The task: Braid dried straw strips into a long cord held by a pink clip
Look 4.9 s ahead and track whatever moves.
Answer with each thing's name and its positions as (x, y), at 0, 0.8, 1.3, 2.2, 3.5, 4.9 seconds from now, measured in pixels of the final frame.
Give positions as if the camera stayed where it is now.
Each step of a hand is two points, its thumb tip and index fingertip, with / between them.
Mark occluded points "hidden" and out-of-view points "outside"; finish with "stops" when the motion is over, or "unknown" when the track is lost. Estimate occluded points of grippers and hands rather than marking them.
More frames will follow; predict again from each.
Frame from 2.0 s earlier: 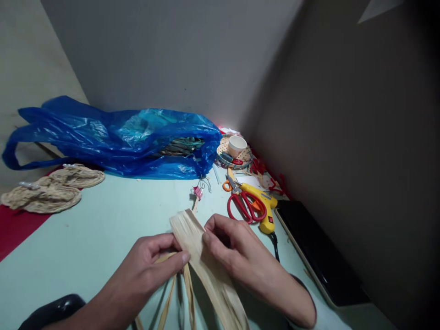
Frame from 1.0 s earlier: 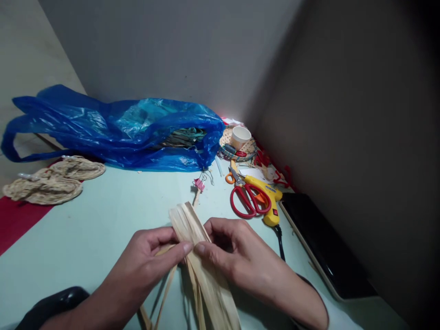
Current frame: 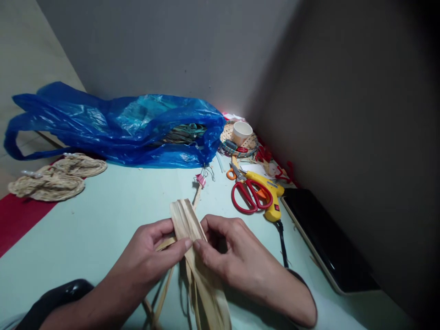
braided straw cord: (197, 198) (196, 198) (194, 202) (194, 213) (195, 214) (193, 219)
wide dried straw strip: (200, 262) (200, 267) (199, 269) (197, 282) (201, 266) (201, 261)
narrow dried straw strip: hidden hidden hidden (359, 153) (318, 215) (318, 215)
left hand: (201, 242)/(206, 229) (201, 237)/(203, 227) (197, 244)/(203, 230) (200, 244)/(194, 248) (201, 238)/(197, 230) (199, 244)/(197, 237)
right hand: (198, 242)/(205, 254) (196, 243)/(204, 253) (195, 246)/(206, 252) (344, 172)/(354, 149) (212, 295)/(210, 307) (210, 287)/(199, 259)

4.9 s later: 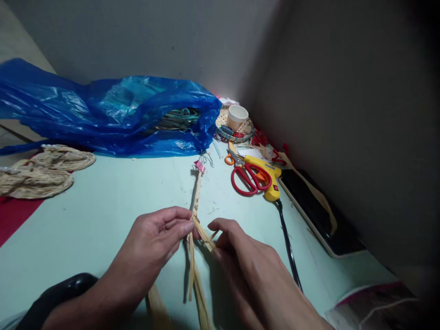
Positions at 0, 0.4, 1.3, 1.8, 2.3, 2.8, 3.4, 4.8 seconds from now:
wide dried straw strip: (208, 242) (218, 259) hidden hidden hidden hidden hidden hidden
left hand: (204, 227)/(201, 221) (203, 223)/(199, 222) (201, 223)/(203, 224) (202, 221)/(197, 243) (205, 228)/(203, 234) (203, 231)/(199, 229) (200, 231)/(197, 240) (207, 234)/(202, 243)
right hand: (219, 264)/(205, 240) (209, 223)/(205, 221) (196, 215)/(200, 228) (204, 239)/(200, 252) (191, 259)/(183, 263) (195, 227)/(189, 243) (197, 227)/(200, 244) (206, 233)/(204, 241)

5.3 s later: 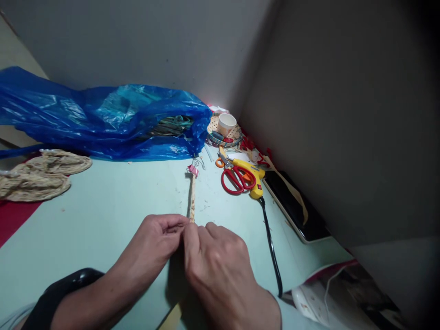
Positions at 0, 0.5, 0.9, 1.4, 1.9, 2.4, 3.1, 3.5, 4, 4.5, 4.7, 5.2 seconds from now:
left hand: (198, 233)/(195, 241) (197, 224)/(196, 243) (195, 223)/(190, 217) (184, 245)/(183, 270) (191, 245)/(190, 270) (200, 231)/(195, 248) (198, 235)/(203, 240) (207, 248)/(204, 245) (203, 235)/(192, 219) (190, 239)/(188, 259) (188, 261)/(200, 267) (191, 264)/(196, 274)
right hand: (196, 234)/(188, 246) (204, 215)/(199, 219) (192, 227)/(195, 249) (198, 228)/(197, 249) (196, 228)/(194, 250) (202, 232)/(195, 252) (187, 269)/(181, 261) (196, 233)/(195, 242) (194, 232)/(203, 258) (196, 233)/(192, 265) (198, 235)/(199, 267) (197, 232)/(192, 258)

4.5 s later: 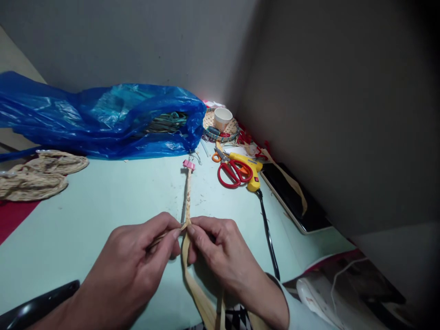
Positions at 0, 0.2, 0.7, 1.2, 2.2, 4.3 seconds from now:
braided straw cord: (188, 200) (189, 203) (191, 201) (189, 203) (184, 206) (184, 208)
left hand: (183, 231)/(181, 251) (180, 253)/(194, 259) (182, 255)/(189, 266) (198, 224)/(196, 232) (192, 233)/(188, 253) (181, 245)/(182, 260)
right hand: (189, 225)/(185, 257) (190, 228)/(191, 259) (189, 224)/(184, 250) (188, 230)/(196, 256) (175, 268)/(170, 252) (180, 238)/(177, 255)

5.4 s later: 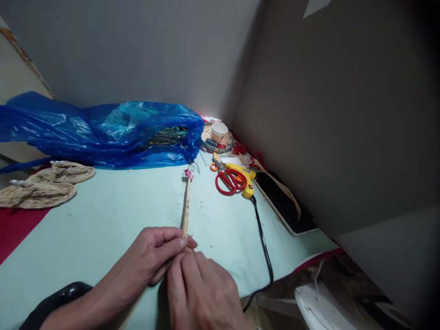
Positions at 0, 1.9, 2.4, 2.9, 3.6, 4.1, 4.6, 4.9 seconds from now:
braided straw cord: (186, 211) (153, 197) (157, 177) (161, 153) (188, 157) (188, 160) (188, 156) (190, 156)
left hand: (195, 238)/(195, 251) (140, 218)/(136, 235) unknown
right hand: (177, 270)/(167, 264) (185, 166)/(184, 168) (184, 165)/(182, 169) (182, 161)/(183, 167) (183, 163)/(184, 165) (182, 162)/(183, 168) stops

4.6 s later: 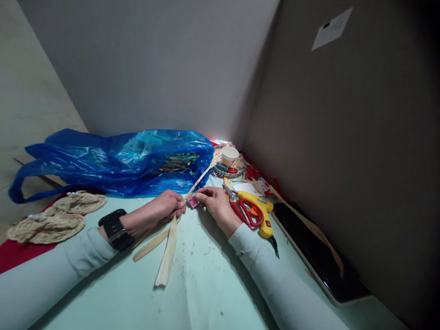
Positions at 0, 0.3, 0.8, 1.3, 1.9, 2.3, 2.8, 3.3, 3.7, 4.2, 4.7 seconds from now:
braided straw cord: (197, 183) (199, 184) (194, 192) (192, 192) (194, 192) (196, 192) (195, 193) (196, 196) (199, 195) stops
left hand: (192, 205)/(191, 204) (195, 205)/(193, 203) (198, 211)/(197, 210) (198, 210)/(198, 215) (202, 220)/(197, 221) (200, 215)/(194, 220) (194, 217)/(192, 230) (193, 236)/(200, 234) (194, 218)/(193, 224) (205, 217)/(202, 218) (202, 213)/(199, 220)
right hand: (192, 192)/(193, 197) (193, 192)/(194, 197) (195, 196)/(193, 201) (202, 201)/(198, 194) (192, 218)/(190, 220) (201, 225)/(194, 220) (196, 216)/(191, 227) (196, 218)/(197, 233) (198, 220)/(193, 228) (200, 219)/(196, 226) (201, 218)/(196, 226)

